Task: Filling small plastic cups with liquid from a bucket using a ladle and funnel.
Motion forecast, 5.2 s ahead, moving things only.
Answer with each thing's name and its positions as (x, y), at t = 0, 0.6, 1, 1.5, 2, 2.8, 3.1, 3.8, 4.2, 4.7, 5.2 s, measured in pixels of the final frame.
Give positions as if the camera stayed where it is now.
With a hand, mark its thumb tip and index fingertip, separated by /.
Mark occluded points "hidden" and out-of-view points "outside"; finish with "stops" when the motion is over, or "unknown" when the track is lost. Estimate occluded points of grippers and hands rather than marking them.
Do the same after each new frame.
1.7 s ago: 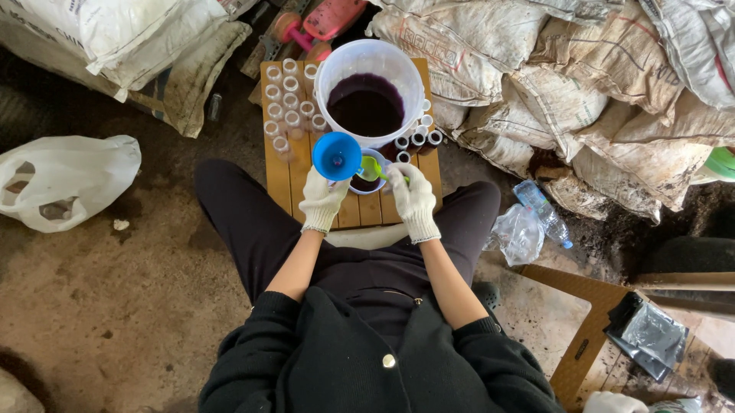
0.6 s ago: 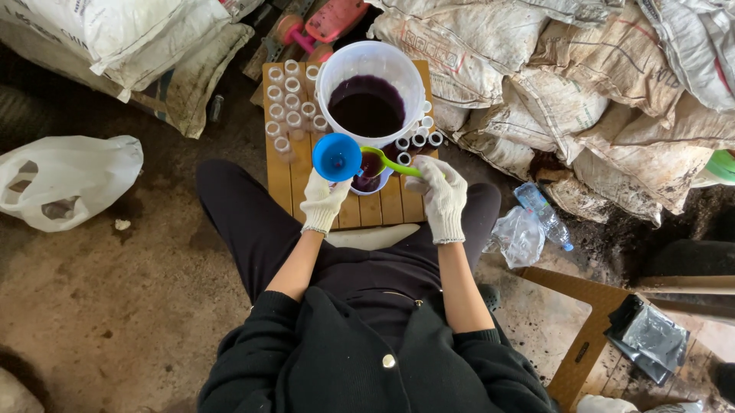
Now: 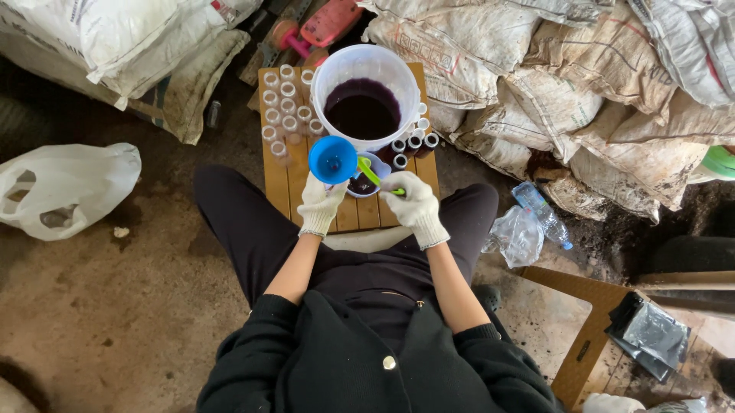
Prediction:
green plastic ladle: (374, 178) (381, 184) (380, 187) (385, 178) (386, 173) (387, 170) (386, 174) (389, 183) (408, 170) (412, 148) (387, 148)
left hand: (350, 171)/(330, 162) (353, 178)/(340, 175) (352, 175)/(330, 170) (353, 178)/(332, 173) (353, 174)/(341, 172) (350, 175)/(335, 172) (349, 175)/(333, 171) (349, 175)/(334, 170) (351, 178)/(335, 173) (346, 181)/(341, 176) (348, 175)/(337, 167)
right hand: (382, 196)/(382, 185) (397, 178)/(402, 175) (415, 178)/(419, 186) (421, 174)/(430, 184) (419, 173)/(431, 180) (411, 184)/(436, 186) (402, 188)/(412, 186) (419, 172)/(422, 172) (461, 160)/(463, 163) (490, 157)/(482, 158) (453, 163)/(439, 163)

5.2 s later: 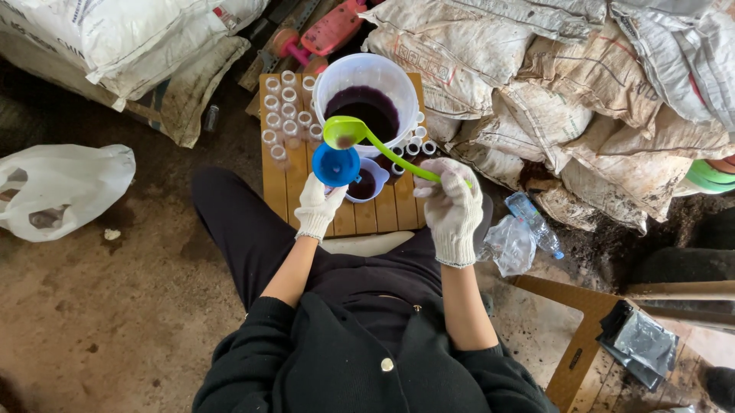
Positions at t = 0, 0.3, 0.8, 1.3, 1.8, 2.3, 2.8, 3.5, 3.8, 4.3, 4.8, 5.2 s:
green plastic ladle: (388, 153) (384, 156) (379, 164) (378, 163) (408, 168) (374, 179) (379, 182) (381, 181) (386, 179) (386, 172) (373, 183) (379, 182)
right hand: (452, 168)/(439, 168) (445, 175)/(438, 177) (432, 169)/(434, 169) (436, 177)/(441, 178) (459, 170)/(462, 171) (379, 189)/(381, 175) (396, 163)/(396, 164) (414, 172)/(421, 177) (420, 171)/(428, 176) (414, 178)/(418, 177) (381, 198)/(380, 193) (392, 173)/(393, 173)

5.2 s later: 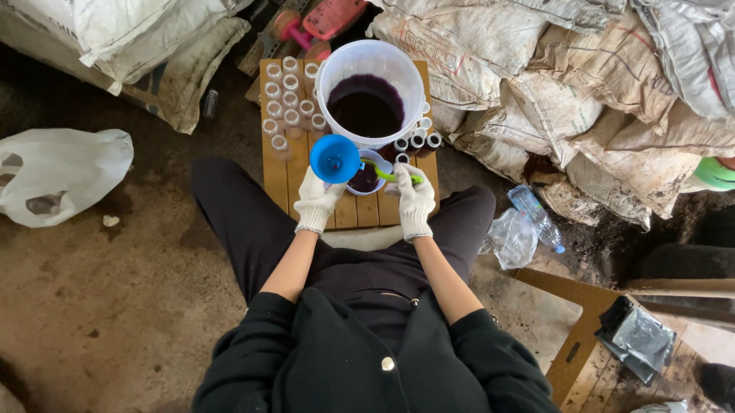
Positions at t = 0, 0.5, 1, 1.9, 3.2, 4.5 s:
green plastic ladle: (382, 174) (383, 179) (389, 174) (392, 165) (402, 169) (384, 143)
right hand: (397, 166)/(398, 166) (415, 166)/(415, 172) (431, 169)/(429, 173) (423, 177)/(427, 177) (460, 155)/(442, 163) (443, 162)/(428, 160)

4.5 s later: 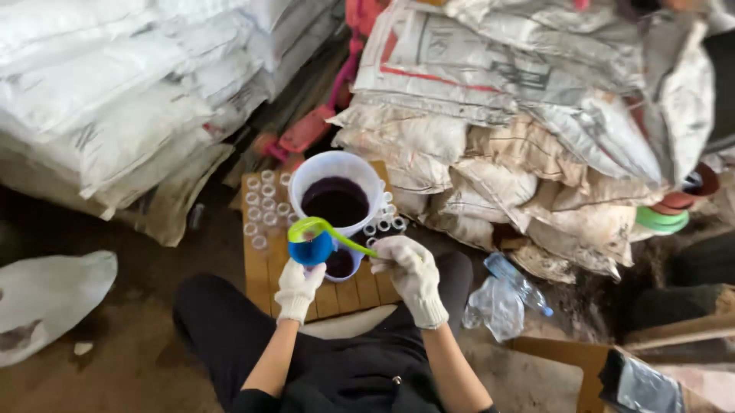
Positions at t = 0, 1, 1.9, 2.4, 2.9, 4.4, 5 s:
green plastic ladle: (342, 239) (347, 264) (348, 263) (351, 265) (352, 270) (356, 255) (354, 258)
right hand: (394, 249)/(381, 248) (349, 270)/(348, 263) (352, 270)/(349, 265) (358, 265)/(357, 261) (374, 259)/(375, 258) (389, 257)/(387, 256) (374, 266)/(374, 265)

